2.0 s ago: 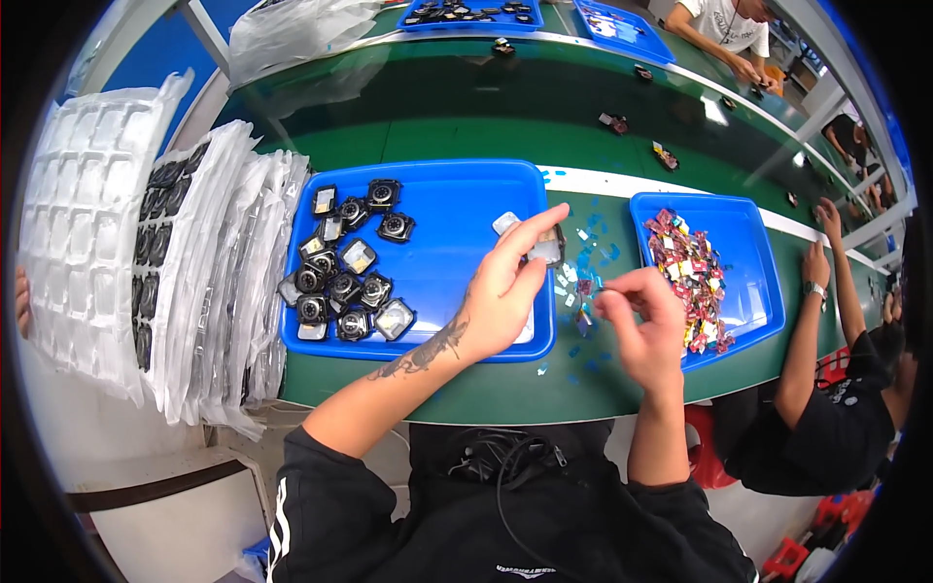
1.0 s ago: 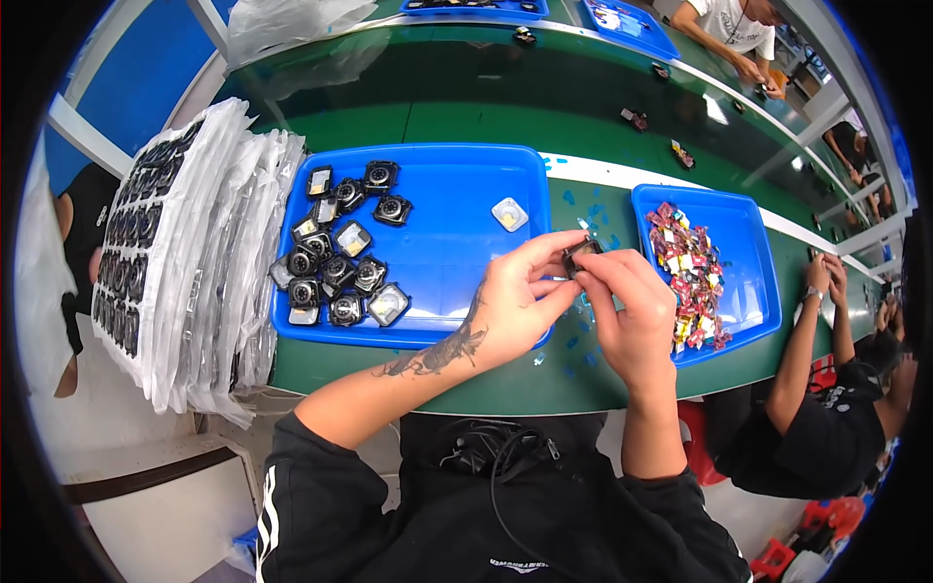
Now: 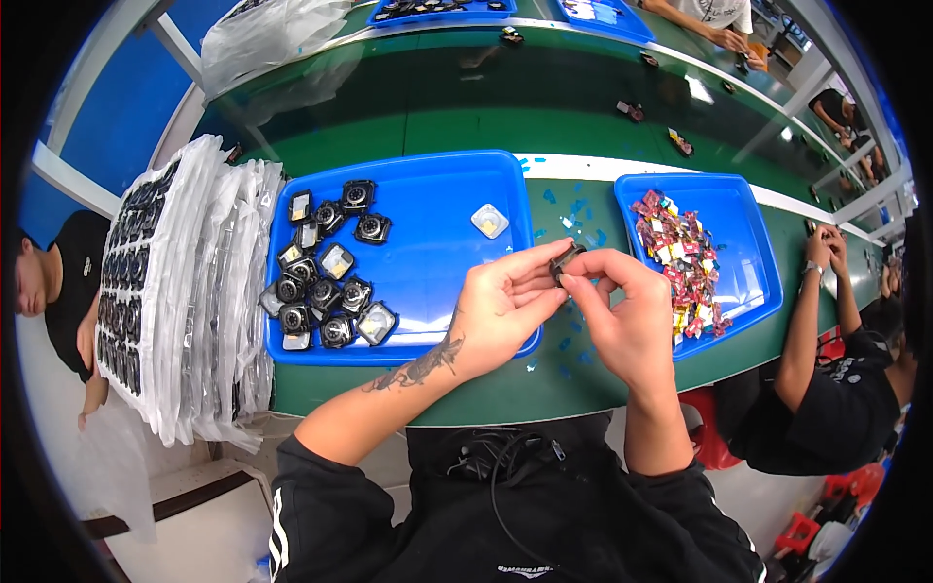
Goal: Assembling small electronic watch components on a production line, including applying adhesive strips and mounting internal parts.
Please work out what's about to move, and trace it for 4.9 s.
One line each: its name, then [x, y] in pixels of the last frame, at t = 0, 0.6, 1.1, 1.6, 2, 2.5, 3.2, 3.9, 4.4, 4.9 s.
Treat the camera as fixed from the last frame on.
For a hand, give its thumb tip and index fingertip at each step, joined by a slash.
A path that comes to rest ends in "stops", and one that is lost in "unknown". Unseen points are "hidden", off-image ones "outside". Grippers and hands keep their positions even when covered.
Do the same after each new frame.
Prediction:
black watch case: [567, 262] [576, 268] [577, 257] [568, 274] [576, 284] [575, 275] [573, 166] [627, 143] stops
red circuit board with battery: hidden [582, 308] [583, 291] [573, 304] [591, 297] [579, 291] [572, 173] [625, 142] stops
black watch case: [372, 227] [372, 227] [372, 227] [372, 227] [372, 227] [372, 227] hidden hidden [553, 239] [539, 234]
red circuit board with battery: hidden hidden hidden hidden hidden hidden hidden hidden [645, 211] [667, 231]
left hand: [560, 299]/[564, 243] [554, 291]/[560, 240] [550, 292]/[575, 265] [552, 303]/[576, 278] [570, 309]/[582, 294] [569, 306]/[585, 269] [441, 241]/[436, 190] [381, 203]/[381, 201] [549, 242]/[548, 195] [555, 268]/[581, 235]
right hand: [571, 278]/[577, 271] [574, 276]/[601, 243] [588, 303]/[589, 281] [584, 312]/[588, 300] [606, 305]/[609, 297] [589, 298]/[621, 274] [586, 171]/[594, 135] [641, 146]/[644, 143] [640, 217]/[642, 206] [682, 235]/[678, 233]

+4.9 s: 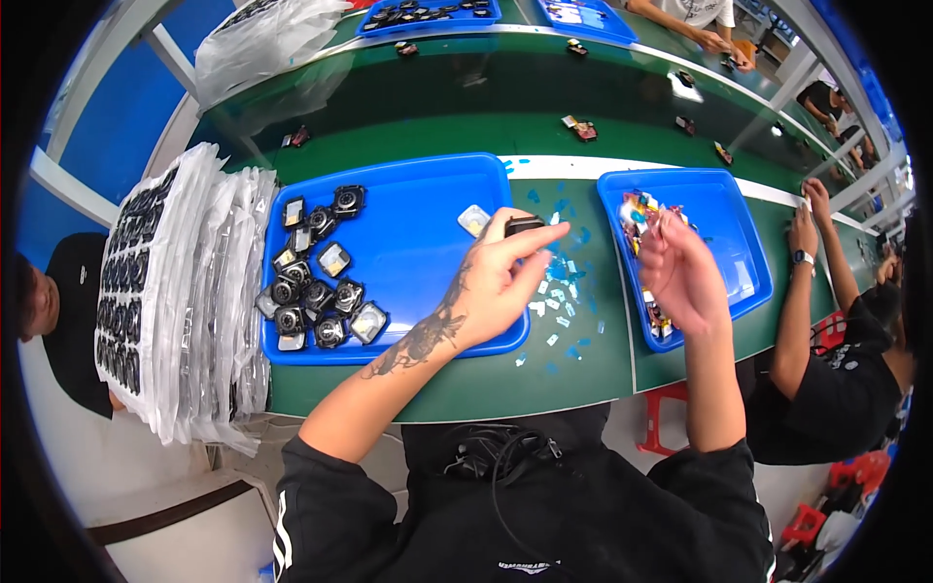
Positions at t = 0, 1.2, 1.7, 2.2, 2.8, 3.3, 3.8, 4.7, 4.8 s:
black watch case: [525, 229] [535, 251] [533, 249] [534, 251] [533, 250] [487, 222] [509, 229] [550, 244] [550, 244]
red circuit board with battery: [652, 224] [578, 298] [576, 295] [576, 294] [578, 293] [539, 253] [576, 290] [561, 288] [561, 288]
left hand: [542, 264]/[567, 231] [568, 289]/[569, 281] [566, 289]/[571, 279] [566, 291]/[568, 280] [567, 289]/[569, 278] [535, 235]/[534, 237] [547, 266]/[563, 246] [551, 279]/[559, 224] [551, 278]/[560, 224]
right hand: [667, 227]/[663, 226] [577, 271]/[589, 263] [582, 274]/[597, 268] [586, 272]/[594, 266] [591, 270]/[595, 266] [606, 259]/[601, 242] [605, 266]/[599, 258] [563, 269]/[566, 259] [564, 268]/[567, 258]

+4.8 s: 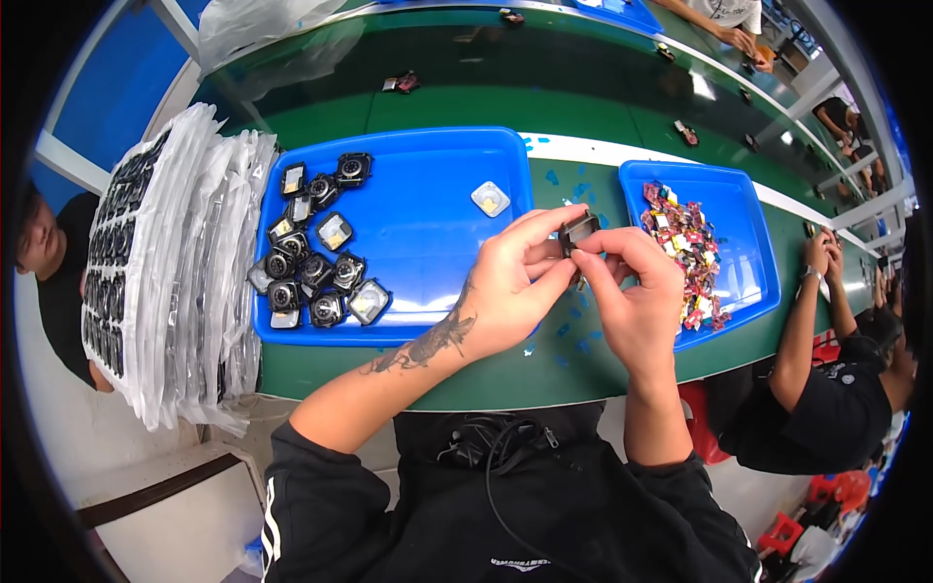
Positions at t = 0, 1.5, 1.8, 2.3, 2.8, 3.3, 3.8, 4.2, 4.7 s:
black watch case: [579, 233] [589, 240] [599, 241] [605, 240] [627, 245] [655, 259] [612, 238] [637, 252] [634, 307]
red circuit board with battery: [579, 278] [576, 287] [581, 291] [591, 286] [612, 284] [634, 291] [625, 266] [648, 279] [655, 286]
left hand: [568, 267]/[581, 210] [575, 259]/[579, 216] [580, 269]/[587, 220] [578, 272]/[589, 230] [576, 273]/[591, 238] [573, 266]/[593, 242] [557, 242]/[575, 217] [578, 283]/[602, 260] [591, 297]/[593, 293]
right hand: [583, 258]/[588, 247] [599, 270]/[605, 256] [595, 265]/[602, 254] [594, 264]/[602, 253] [596, 273]/[617, 268] [590, 271]/[628, 265] [593, 274]/[607, 253] [621, 274]/[612, 262] [620, 290]/[621, 281]

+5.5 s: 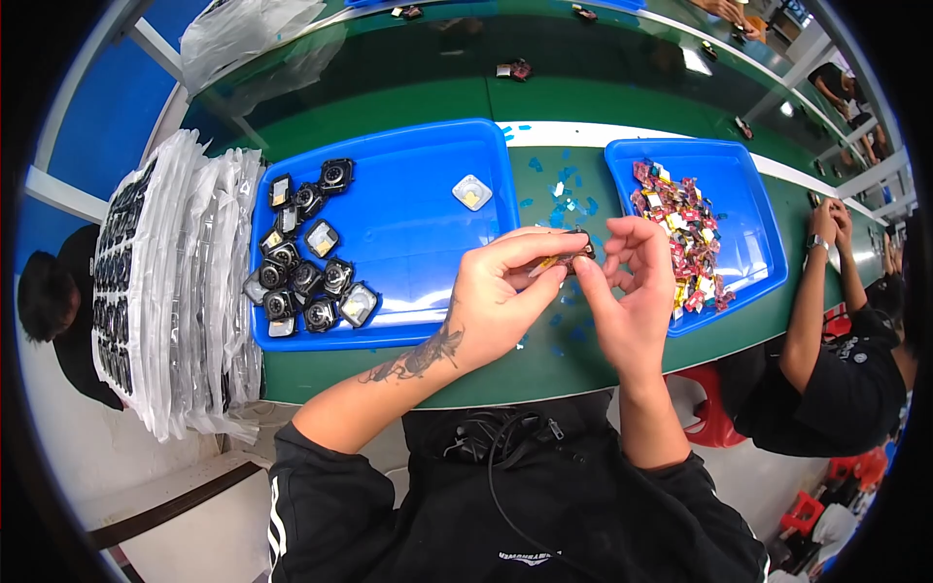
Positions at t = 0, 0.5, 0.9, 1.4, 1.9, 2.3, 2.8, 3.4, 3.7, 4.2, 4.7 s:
black watch case: [573, 245] [540, 107] [623, 88] [672, 91] stops
red circuit board with battery: [569, 259] [545, 116] [617, 88] [664, 89] stops
black watch case: [321, 239] [365, 229] [408, 220] [472, 209] [508, 208] [533, 216] [509, 216] [527, 229] [493, 214] [521, 233] [535, 247]
red circuit board with battery: hidden hidden hidden [643, 177] [643, 218] [573, 262] [560, 226] [565, 244] [576, 249] [565, 256] [575, 275]
left hand: [564, 275]/[579, 238] [418, 223]/[399, 180] [325, 249]/[338, 213] [469, 209]/[467, 197] [548, 236]/[557, 196] [571, 276]/[569, 260] [548, 237]/[551, 236] [545, 245]/[559, 252] [537, 232]/[540, 234] [559, 282]/[567, 259] [567, 290]/[564, 275]
right hand: [584, 259]/[611, 229] [590, 121]/[589, 86] [615, 91]/[626, 88] [650, 179]/[657, 169] [660, 211]/[669, 207] [593, 251]/[604, 250] [615, 252]/[626, 247] [573, 273]/[570, 239] [585, 252]/[585, 257] [582, 255]/[573, 260] [585, 273]/[582, 270]

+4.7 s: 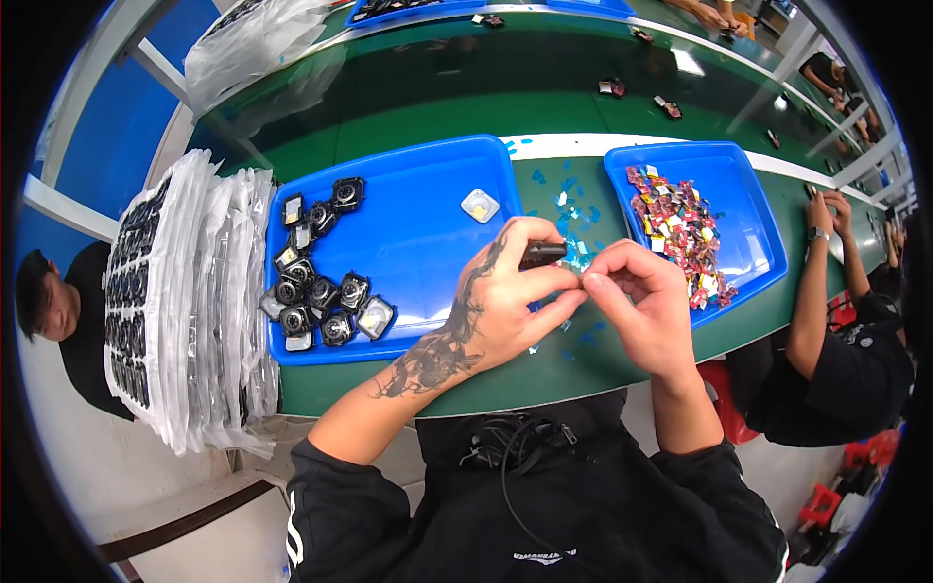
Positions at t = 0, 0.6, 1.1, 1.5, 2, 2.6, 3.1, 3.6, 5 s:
black watch case: [542, 255] [560, 283] [529, 247] [518, 229] [560, 240] [573, 242] [583, 263] [569, 234] [577, 294]
red circuit board with battery: [582, 280] [593, 300] [581, 267] [584, 299] [561, 269] [561, 279] [562, 302] [575, 277] [589, 302]
left hand: [575, 295]/[571, 280] [561, 291]/[571, 286] [571, 286]/[566, 273] [516, 227]/[528, 200] [548, 249]/[558, 226] [557, 269]/[566, 238] [557, 275]/[573, 250] [546, 245]/[549, 230] [574, 309]/[577, 300]
right hand: [590, 278]/[588, 275] [593, 280]/[591, 293] [589, 277]/[585, 249] [613, 275]/[603, 263] [570, 259]/[573, 238] [577, 259]/[579, 249] [574, 268]/[613, 248] [565, 288]/[583, 249] [605, 286]/[603, 299]

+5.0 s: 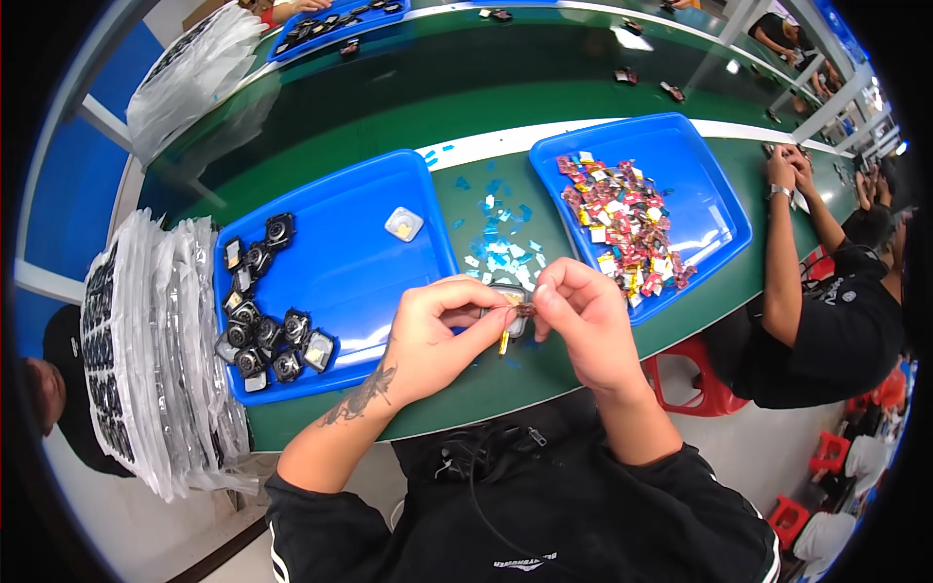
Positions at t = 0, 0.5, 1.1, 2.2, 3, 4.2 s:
black watch case: [509, 302] [508, 301] [518, 282] [487, 280] [483, 282] [486, 269]
red circuit board with battery: [522, 309] [522, 303] [524, 303] [496, 295] [492, 296] [499, 282]
left hand: [507, 318]/[510, 308] [505, 313]/[511, 306] [511, 313]/[519, 273] [480, 304]/[485, 274] [478, 307]/[483, 275] [484, 289]/[490, 258]
right hand: [535, 290]/[537, 303] [536, 298]/[544, 263] [530, 305]/[553, 264] [624, 246]/[600, 192] [618, 226]/[597, 173] [609, 201]/[615, 194]

